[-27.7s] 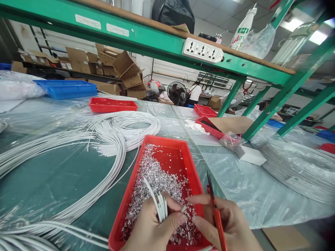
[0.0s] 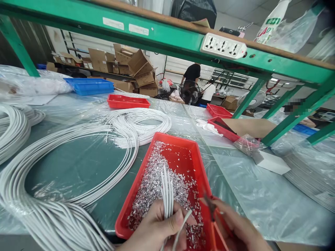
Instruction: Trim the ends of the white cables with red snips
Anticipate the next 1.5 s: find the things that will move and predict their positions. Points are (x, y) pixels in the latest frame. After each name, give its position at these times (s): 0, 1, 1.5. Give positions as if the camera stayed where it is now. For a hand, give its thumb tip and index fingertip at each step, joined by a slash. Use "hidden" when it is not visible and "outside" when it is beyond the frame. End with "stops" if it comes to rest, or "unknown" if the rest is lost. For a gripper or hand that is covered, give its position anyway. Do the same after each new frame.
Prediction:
bundle of white cables: (168, 201) (179, 205) (185, 208)
left hand: (184, 210)/(189, 223) (206, 224)/(193, 221) (203, 230)/(204, 243)

